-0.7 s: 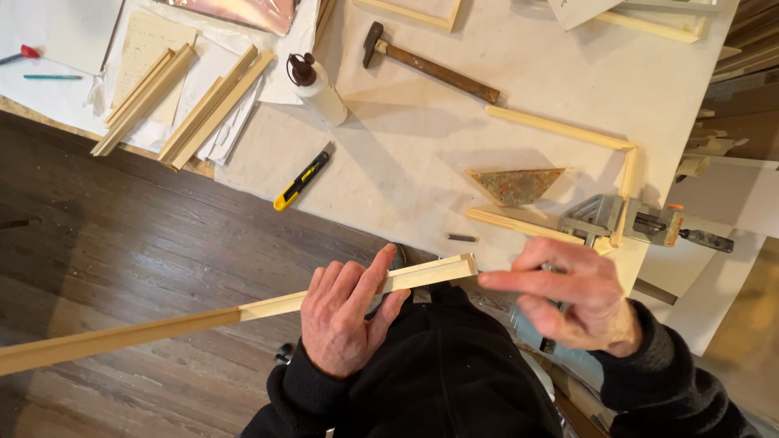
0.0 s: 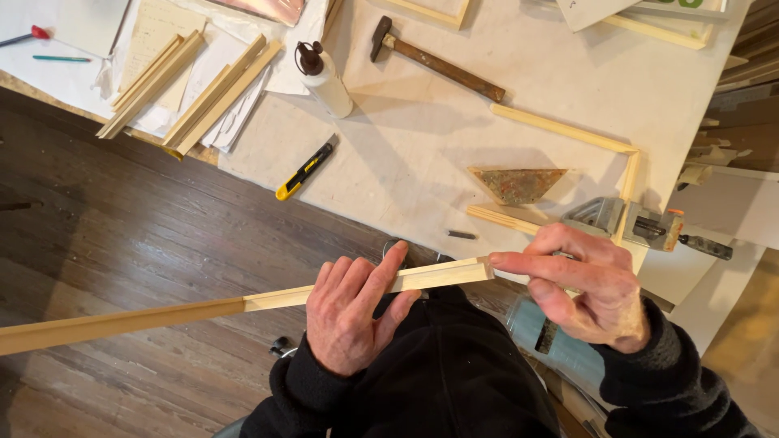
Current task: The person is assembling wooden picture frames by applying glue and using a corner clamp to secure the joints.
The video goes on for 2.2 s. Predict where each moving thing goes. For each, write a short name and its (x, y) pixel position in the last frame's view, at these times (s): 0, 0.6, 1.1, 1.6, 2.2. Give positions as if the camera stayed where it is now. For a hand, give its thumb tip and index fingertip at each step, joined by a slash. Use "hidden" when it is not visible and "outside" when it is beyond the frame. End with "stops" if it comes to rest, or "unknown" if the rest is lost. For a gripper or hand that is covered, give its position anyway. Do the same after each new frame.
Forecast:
right hand: (527, 270)/(501, 253) (528, 273)/(499, 256) (523, 277)/(495, 259) (533, 275)/(503, 261) (539, 297)/(508, 282)

